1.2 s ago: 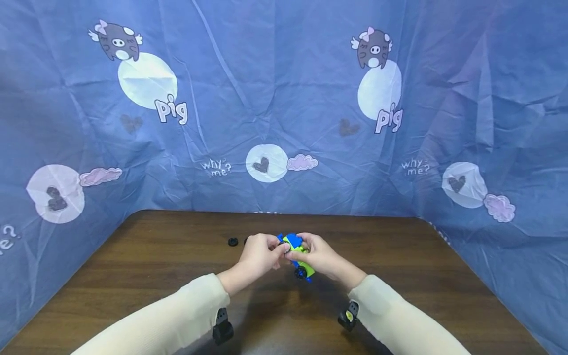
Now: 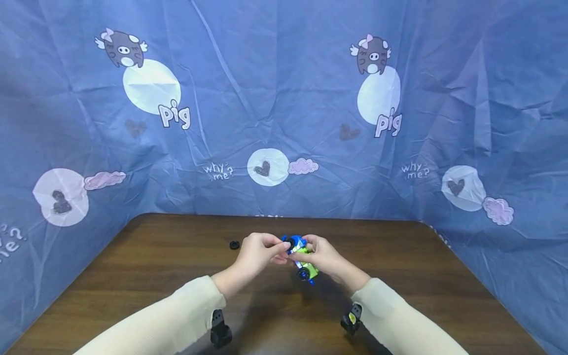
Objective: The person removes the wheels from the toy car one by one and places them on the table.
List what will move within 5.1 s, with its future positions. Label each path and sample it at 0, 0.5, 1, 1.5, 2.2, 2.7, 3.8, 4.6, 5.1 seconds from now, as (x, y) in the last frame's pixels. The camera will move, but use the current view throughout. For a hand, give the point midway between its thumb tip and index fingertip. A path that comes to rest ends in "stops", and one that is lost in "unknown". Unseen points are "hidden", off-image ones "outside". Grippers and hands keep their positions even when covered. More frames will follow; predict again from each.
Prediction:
small black toy wheel: (289, 243) (269, 239) (246, 234) (229, 235) (220, 243) stops
left hand: (286, 244) (265, 237) (242, 230) (228, 232) (217, 238) (212, 239) (212, 239) (208, 235) (236, 242)

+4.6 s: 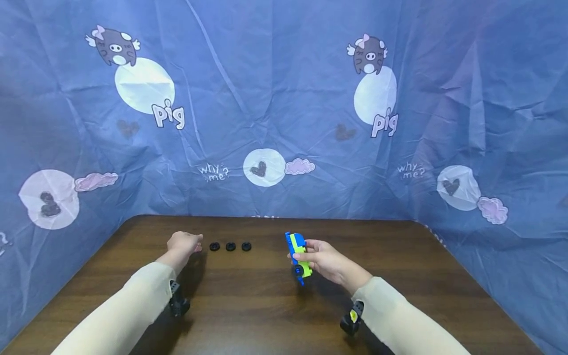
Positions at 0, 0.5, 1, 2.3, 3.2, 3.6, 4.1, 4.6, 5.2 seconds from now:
small black toy wheel: (298, 270) (297, 267) (294, 266) (290, 265) (291, 265) (290, 265) (288, 262) (285, 263) (267, 257)
left hand: (203, 236) (233, 244) (272, 250) (291, 268) (290, 271) (290, 270) (286, 267) (282, 262) (264, 253)

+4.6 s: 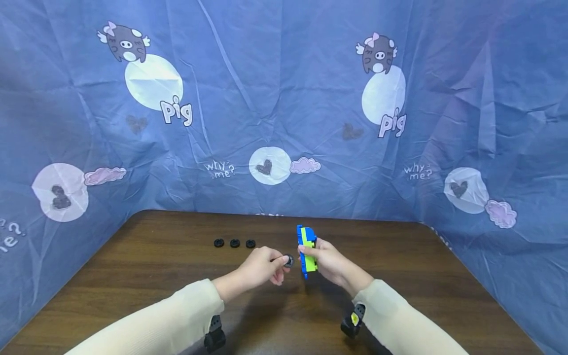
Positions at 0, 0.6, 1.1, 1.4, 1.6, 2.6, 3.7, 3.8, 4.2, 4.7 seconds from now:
blue and green toy car: (307, 249) (307, 252) (305, 252) (304, 251) (304, 250) (303, 257) (301, 259) (301, 259) (299, 258) (297, 253)
small black toy wheel: (288, 261) (271, 254) (248, 242) (234, 240) (221, 241) (202, 242) stops
left hand: (286, 260) (268, 251) (243, 238) (231, 236) (220, 236) (199, 238) (197, 238) (196, 239) (200, 237) (215, 229)

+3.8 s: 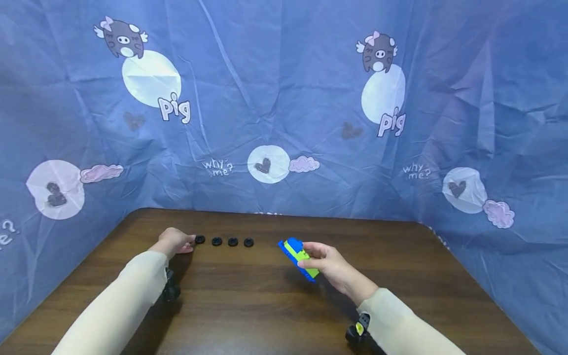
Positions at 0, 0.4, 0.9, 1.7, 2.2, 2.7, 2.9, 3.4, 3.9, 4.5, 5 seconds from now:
blue and green toy car: (299, 258) (298, 257) (296, 252) (291, 247) (291, 245) (287, 238) (285, 237) (283, 238) (280, 246) (279, 248) (280, 253)
left hand: (194, 237) (197, 236) (213, 228) (266, 239) (272, 238) (268, 234) (265, 233) (263, 236) (262, 242) (263, 245) (263, 250)
right hand: (296, 250) (295, 250) (293, 247) (288, 243) (289, 241) (293, 236) (296, 234) (298, 236) (294, 244) (293, 246) (292, 250)

